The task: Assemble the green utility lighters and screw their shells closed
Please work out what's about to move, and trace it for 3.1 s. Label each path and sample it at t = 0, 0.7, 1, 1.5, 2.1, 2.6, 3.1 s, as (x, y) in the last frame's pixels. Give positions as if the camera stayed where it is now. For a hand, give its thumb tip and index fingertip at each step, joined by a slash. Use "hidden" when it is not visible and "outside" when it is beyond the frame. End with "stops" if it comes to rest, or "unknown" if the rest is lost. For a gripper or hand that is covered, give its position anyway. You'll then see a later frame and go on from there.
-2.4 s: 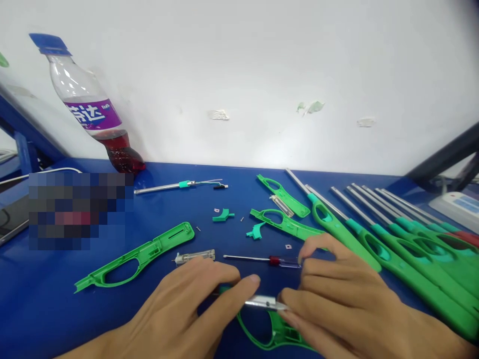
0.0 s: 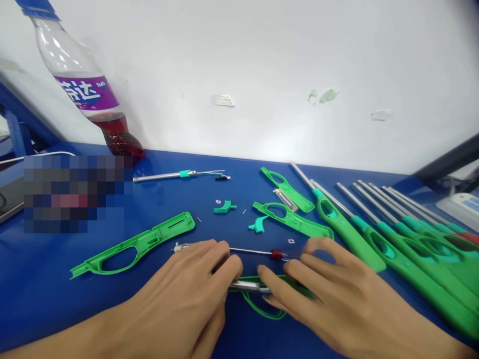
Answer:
green lighter shell half: (275, 296) (272, 295) (272, 295) (274, 296) (274, 297) (278, 300) (276, 286)
metal nozzle tube with wires and igniter: (234, 285) (214, 286) (209, 285) (205, 287) (203, 287) (219, 290) (216, 283)
left hand: (216, 281)/(232, 291) (216, 296)/(234, 292) (207, 304)/(228, 291) (198, 305)/(225, 296) (199, 306)/(221, 296) (247, 297)/(241, 289) (220, 291)/(234, 287)
right hand: (279, 292)/(259, 275) (272, 291)/(271, 284) (275, 288)/(274, 280) (284, 278)/(271, 281) (278, 281)/(272, 283) (272, 289)/(272, 285) (291, 269)/(301, 284)

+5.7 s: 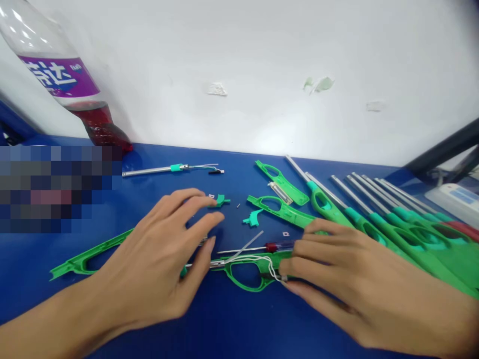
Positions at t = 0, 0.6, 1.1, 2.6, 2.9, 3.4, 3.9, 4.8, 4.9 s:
metal nozzle tube with wires and igniter: hidden (198, 266) (209, 266) (174, 269) (170, 271) stops
teal lighter trigger: (220, 200) (216, 205) (237, 245) (249, 278) (250, 281) (255, 283) (253, 279) (253, 272) (253, 272)
left hand: (208, 238)/(223, 224) (209, 227)/(222, 218) (218, 243)/(227, 246) (225, 269)/(234, 280) (224, 271)/(231, 285) (233, 270)/(235, 289) (231, 270)/(237, 284) (229, 264)/(237, 270) (228, 264)/(239, 268)

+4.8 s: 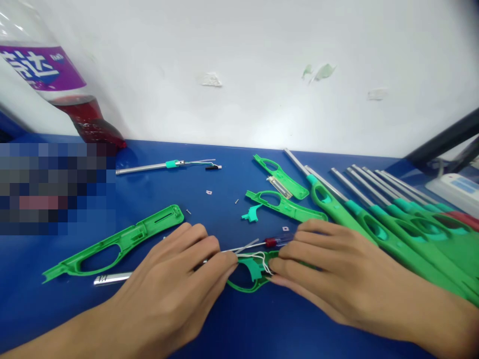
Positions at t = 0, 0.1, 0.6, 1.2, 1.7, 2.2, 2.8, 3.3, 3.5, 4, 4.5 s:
left hand: (227, 261)/(237, 266) (226, 261)/(238, 265) (228, 265)/(240, 266) (227, 283)/(251, 269) (228, 284)/(253, 267) (224, 279)/(251, 265) stops
right hand: (274, 271)/(269, 274) (276, 270)/(270, 274) (274, 273)/(271, 274) (277, 268)/(297, 286) (273, 267)/(291, 285) (275, 267)/(283, 285) (282, 275)/(299, 294) (278, 282)/(289, 294) (276, 285)/(286, 294) (280, 281)/(294, 298) (280, 277)/(293, 294)

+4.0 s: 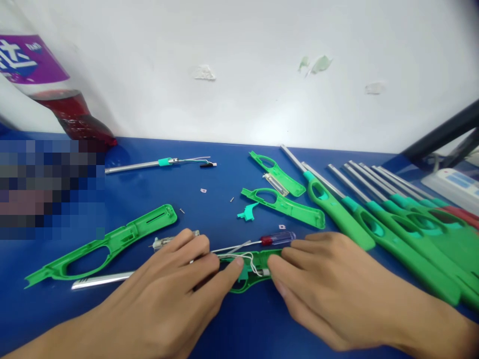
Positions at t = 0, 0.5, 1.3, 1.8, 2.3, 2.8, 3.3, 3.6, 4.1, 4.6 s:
green lighter shell half: (254, 269) (254, 270) (253, 271) (249, 284) (249, 286) (250, 285) (248, 288) (253, 298) (250, 300) (249, 299)
metal nozzle tube with wires and igniter: (144, 272) (144, 273) (142, 274) (136, 286) (129, 292) (136, 290) (139, 281) (131, 299) stops
teal lighter trigger: (244, 271) (245, 272) (243, 272) (244, 277) (245, 282) (246, 289) (241, 295) stops
left hand: (218, 284)/(242, 268) (218, 283)/(244, 266) (217, 281)/(242, 267) (210, 274)/(240, 281) (222, 321)/(239, 297) (220, 289)/(240, 288) (227, 290)/(230, 295) (235, 305)/(234, 308) (216, 295)/(237, 292) (212, 302)/(239, 295)
right hand: (275, 281)/(289, 297) (275, 276)/(288, 293) (287, 271)/(269, 280) (276, 287)/(266, 298) (261, 300)/(253, 263) (256, 300)/(269, 277) (256, 303)/(261, 287) (253, 314)/(259, 291) (269, 288)/(274, 292) (269, 292)/(273, 307)

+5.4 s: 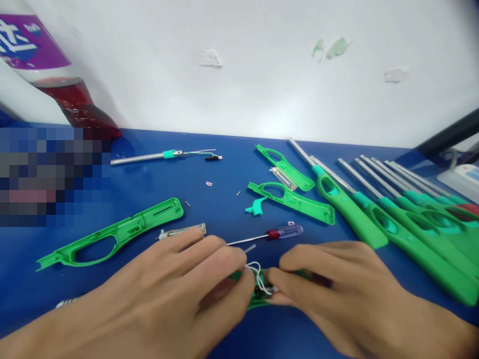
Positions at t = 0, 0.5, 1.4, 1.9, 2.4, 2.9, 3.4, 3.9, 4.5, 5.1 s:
metal nozzle tube with wires and igniter: (138, 291) (226, 260) (239, 260) (239, 263) (238, 263) (239, 268) (239, 270) (239, 273) (240, 277) (241, 279)
left hand: (230, 290)/(248, 286) (236, 269)/(232, 284) (239, 284)/(241, 280) (233, 282)/(246, 280) (215, 276)/(260, 276) (205, 279)/(262, 279) (198, 292)/(268, 277) (204, 295)/(273, 277) (216, 288)/(273, 286) (211, 296)/(273, 288)
right hand: (280, 287)/(275, 295) (276, 282)/(268, 279) (275, 284)/(266, 284) (280, 281)/(272, 291) (282, 280)/(275, 292) (280, 285)/(279, 298) (280, 286)/(280, 303) (276, 288)/(281, 304) (281, 285)/(285, 308) (272, 300)/(287, 313)

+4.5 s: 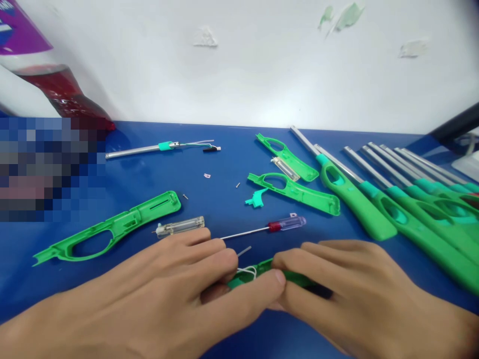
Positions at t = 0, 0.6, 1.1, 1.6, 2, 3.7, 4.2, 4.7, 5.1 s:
green lighter shell half: (256, 279) (257, 280) (256, 290) (255, 293) (253, 296) (254, 298) (255, 285) (256, 281) (255, 280)
metal nozzle tube with wires and igniter: (239, 270) (240, 272) (238, 271) (241, 274) (242, 276) (242, 281) (236, 267) (243, 262) (243, 262)
teal lighter trigger: hidden hidden hidden hidden (246, 306) hidden (246, 291) (248, 284) (246, 282)
left hand: (214, 282)/(274, 280) (209, 290)/(273, 282) (228, 288)/(244, 293) unknown
right hand: (282, 279)/(286, 301) (273, 294)/(289, 306) (271, 296)/(278, 291) (287, 286)/(276, 298) (293, 290)/(272, 301) (281, 293)/(281, 310) (290, 282)/(288, 308) (291, 274)/(287, 297) (294, 272)/(283, 294)

